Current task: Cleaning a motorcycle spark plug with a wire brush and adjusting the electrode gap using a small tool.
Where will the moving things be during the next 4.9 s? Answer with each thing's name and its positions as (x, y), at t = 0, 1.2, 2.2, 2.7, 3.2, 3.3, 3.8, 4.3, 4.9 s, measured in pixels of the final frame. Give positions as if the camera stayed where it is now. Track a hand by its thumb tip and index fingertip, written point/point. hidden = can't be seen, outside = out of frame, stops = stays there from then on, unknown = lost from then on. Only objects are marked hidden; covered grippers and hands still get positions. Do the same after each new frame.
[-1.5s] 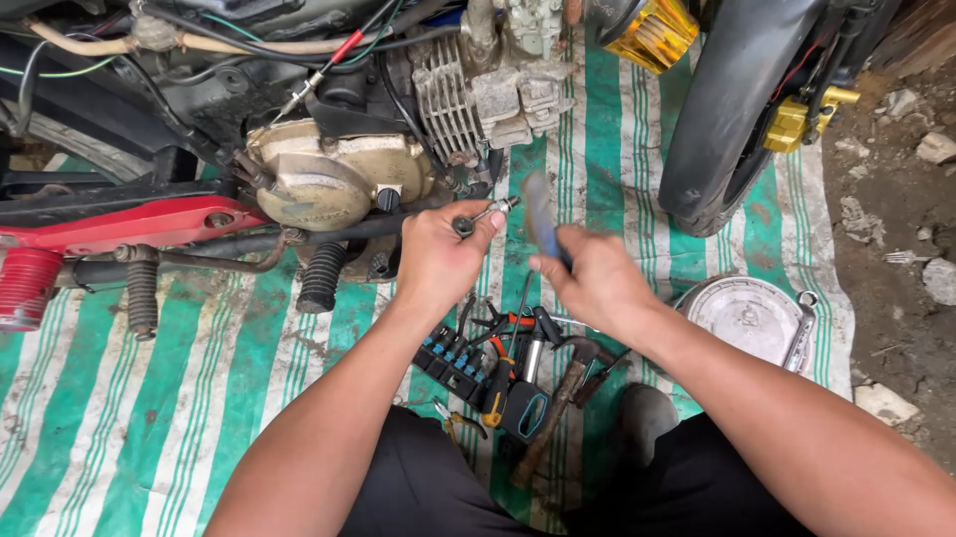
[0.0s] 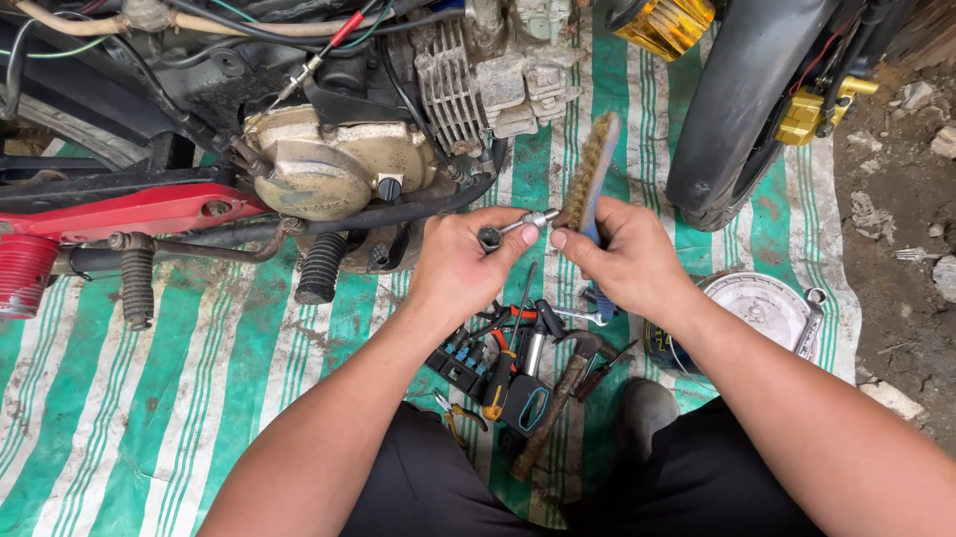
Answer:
blue-handled wire brush: (589, 213) (573, 247) (685, 251) (691, 280) (679, 282) (680, 276) (676, 259) (685, 247) (615, 247)
spark plug: (535, 219) (522, 206) (580, 292) (578, 320) (575, 314) (579, 308) (580, 293) (584, 277) (539, 248)
metal tubular spark plug socket wrench: (490, 239) (470, 221) (519, 348) (534, 357) (541, 365) (544, 369) (546, 366) (529, 297) (506, 278)
left hand: (524, 231)/(524, 221) (513, 213)/(517, 213) (555, 279)/(559, 309) (559, 298)/(579, 312) (563, 289)/(574, 332) (564, 288)/(572, 321) (564, 268)/(572, 328) (570, 290)/(580, 277) (540, 254)/(535, 247)
right hand: (557, 236)/(567, 244) (565, 269)/(587, 269) (612, 295)/(607, 279) (615, 331)/(603, 310) (616, 325)/(598, 297) (617, 316)/(602, 292) (616, 293)/(606, 273) (615, 283)/(605, 265) (606, 286)/(611, 273)

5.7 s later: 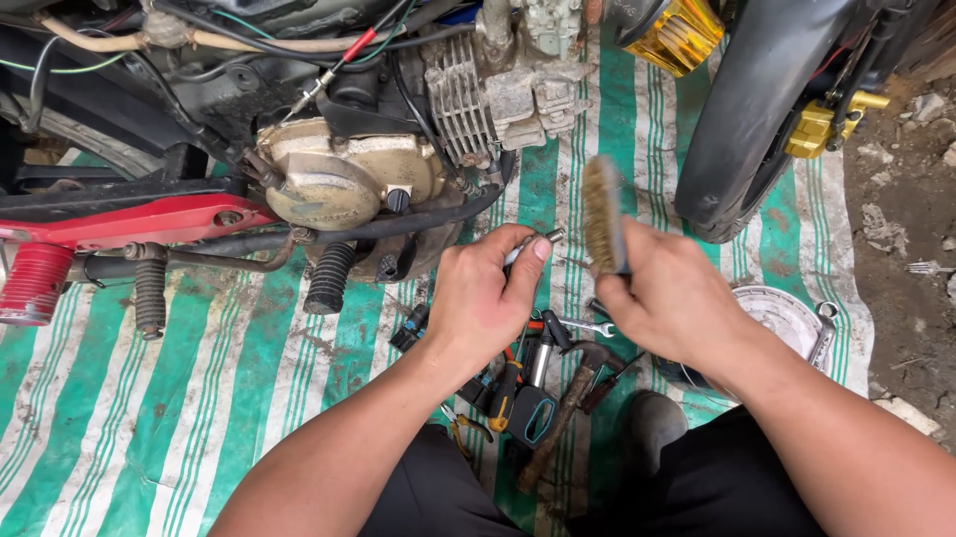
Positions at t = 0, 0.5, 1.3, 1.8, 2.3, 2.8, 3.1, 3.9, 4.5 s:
blue-handled wire brush: (609, 251) (587, 246) (577, 236) (580, 238) (573, 246) (581, 234) (575, 236) (632, 229) (623, 231)
spark plug: (538, 243) (539, 241) (533, 241) (517, 234) (519, 233) (531, 244) (531, 245) (565, 268) (557, 259)
left hand: (535, 242)/(541, 250) (537, 241)/(544, 250) (539, 242)/(545, 249) (516, 235)/(528, 242) (522, 236)/(529, 238) (543, 246)/(547, 248) (543, 246)/(547, 248) (557, 267)/(561, 290) (553, 262)/(558, 277)
right hand: (607, 280)/(618, 271) (593, 274)/(600, 265) (576, 264)/(590, 246) (575, 262)/(589, 250) (582, 271)/(590, 262) (583, 258)/(593, 245) (583, 260)/(592, 245) (592, 252)/(584, 239) (582, 253)/(578, 249)

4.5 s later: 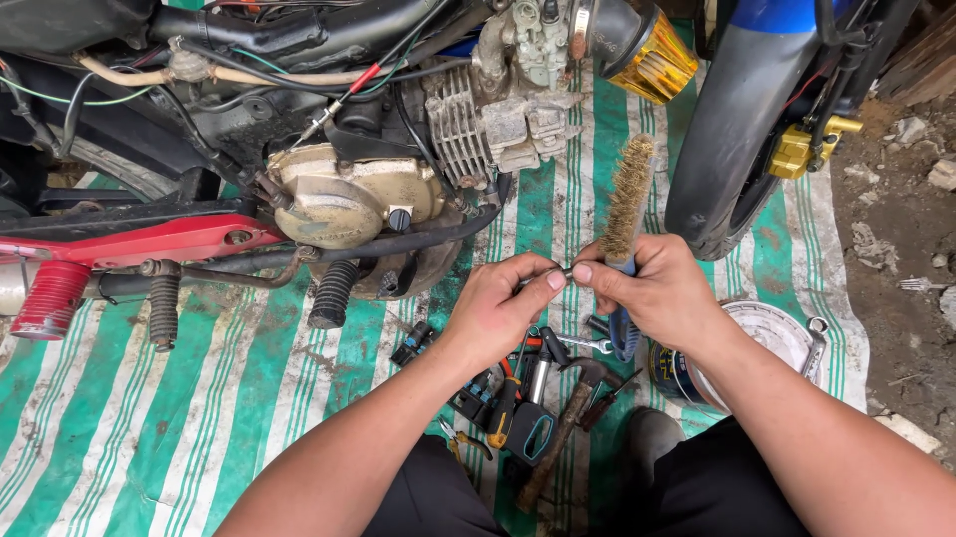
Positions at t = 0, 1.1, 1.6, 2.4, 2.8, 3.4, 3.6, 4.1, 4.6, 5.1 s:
blue-handled wire brush: (621, 248) (619, 246) (614, 247) (615, 245) (609, 251) (595, 248) (599, 248) (576, 253) (570, 262) (580, 257)
spark plug: (559, 274) (557, 272) (555, 271) (551, 267) (539, 258) (529, 252) (529, 250) (532, 261) (515, 237) (537, 267)
left hand: (554, 276)/(559, 291) (554, 273)/(563, 270) (555, 279)/(562, 277) (546, 274)/(553, 272) (537, 266)/(543, 261) (530, 260)/(536, 260) (527, 259)/(536, 257) (534, 268)/(539, 269) (509, 244)/(519, 241) (545, 270)/(550, 268)
right hand: (583, 268)/(578, 265) (581, 268)/(578, 265) (579, 266)/(574, 264) (581, 262)/(574, 265) (585, 270)/(580, 272) (586, 283)/(601, 288) (610, 268)/(606, 288) (588, 274)/(576, 268) (587, 290)/(586, 289) (588, 283)/(595, 282)

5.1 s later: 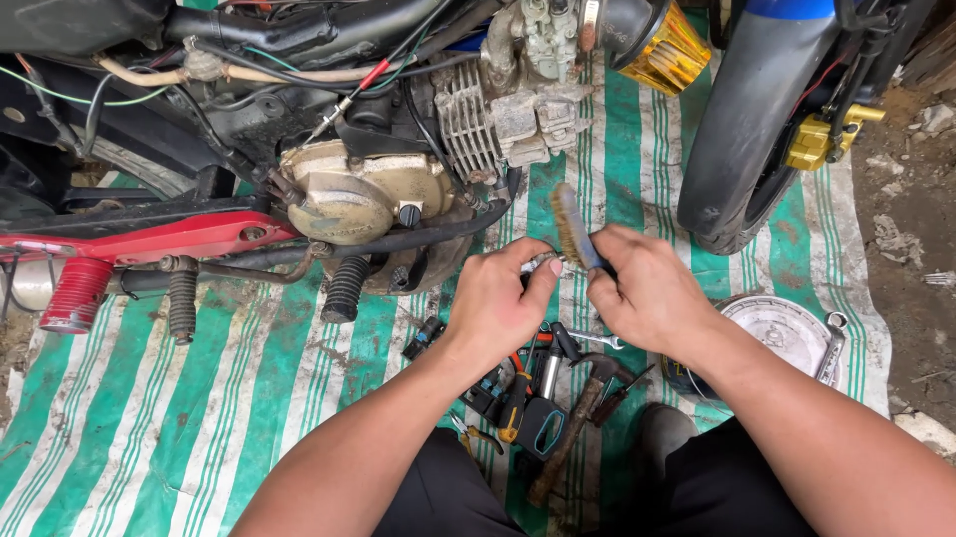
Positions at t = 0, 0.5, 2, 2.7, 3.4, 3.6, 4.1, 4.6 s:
blue-handled wire brush: (584, 252) (593, 251) (631, 240) (644, 260) (658, 282) (667, 300) (670, 307) (655, 283)
spark plug: (541, 263) (530, 252) (558, 268) (571, 307) (574, 326) (575, 343) (575, 351) (565, 308)
left hand: (548, 265)/(554, 264) (535, 258)/(541, 254) (550, 271)/(562, 271) (552, 303)/(576, 313) (558, 320)/(588, 342) (563, 347)/(579, 353) (562, 356)/(574, 355) (548, 305)/(564, 314)
right hand: (592, 278)/(599, 277) (604, 268)/(617, 275) (595, 269)/(591, 263) (591, 309)/(585, 300) (586, 333)/(580, 314) (586, 353)/(579, 335) (590, 361)/(582, 339) (597, 337)/(590, 306)

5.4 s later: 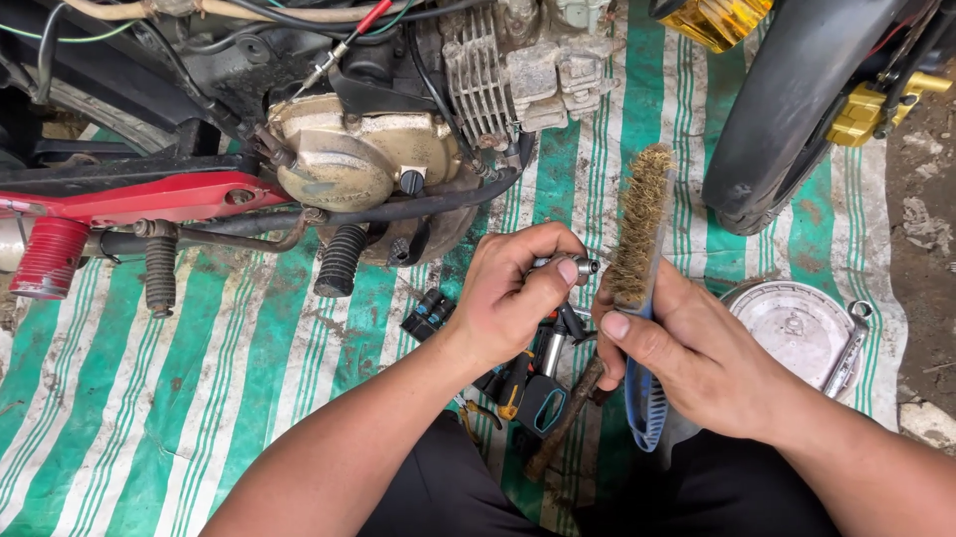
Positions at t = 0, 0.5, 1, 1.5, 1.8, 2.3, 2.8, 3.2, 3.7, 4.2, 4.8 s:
blue-handled wire brush: (636, 294) (632, 290) (633, 289) (632, 290) (630, 288) (627, 287) (622, 291) (619, 286) (622, 278) (619, 286) (622, 288)
right hand: (613, 322)/(591, 302) (605, 320)/(589, 296) (610, 319)/(591, 301) (608, 318)/(596, 306) (606, 317)/(587, 292) (604, 315)/(585, 278) (601, 319)/(583, 282) (598, 311)/(582, 274) (602, 302)/(584, 247) (602, 309)/(582, 284) (604, 313)/(591, 297)

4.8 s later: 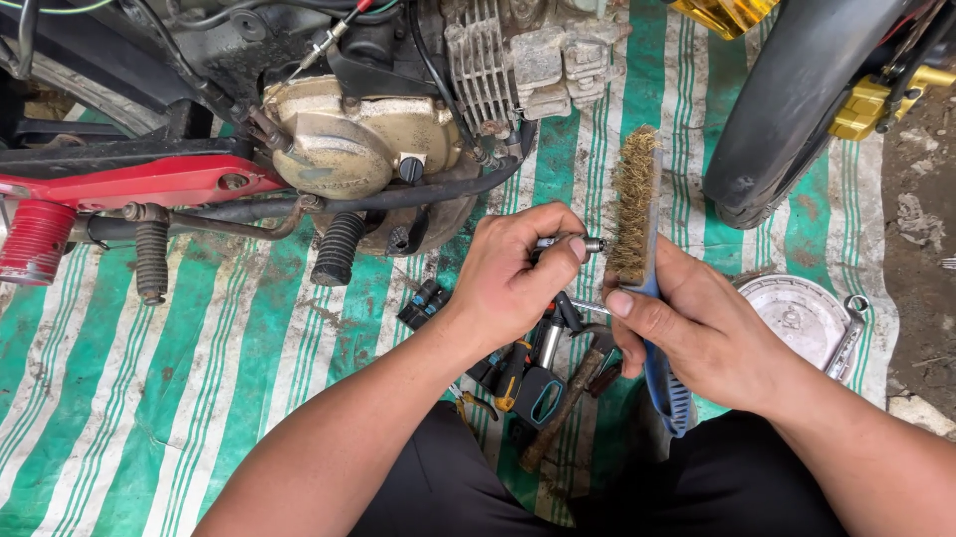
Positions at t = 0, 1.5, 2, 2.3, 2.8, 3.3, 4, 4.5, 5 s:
blue-handled wire brush: (636, 277) (652, 272) (662, 270) (666, 271) (657, 275) (656, 272) (649, 272) (644, 270) (642, 269)
spark plug: (584, 245) (596, 243) (590, 231) (588, 230) (603, 243) stops
metal tubular spark plug socket wrench: (535, 254) (553, 310) (551, 289) (549, 283) hidden hidden hidden hidden hidden
left hand: (573, 250)/(575, 255) (581, 225)/(592, 266) (575, 213)/(585, 261) (571, 212)/(572, 261) (584, 235)/(596, 263) (588, 237)/(594, 264) (589, 242)/(591, 269) (593, 248)/(591, 276) (592, 247)/(592, 265)
right hand: (617, 302)/(603, 286) (630, 293)/(598, 265) (643, 291)/(612, 266) (647, 291)/(613, 261) (636, 293)/(602, 265) (638, 293)/(604, 265) (627, 294)/(602, 267) (625, 295)/(599, 254) (620, 286)/(598, 251)

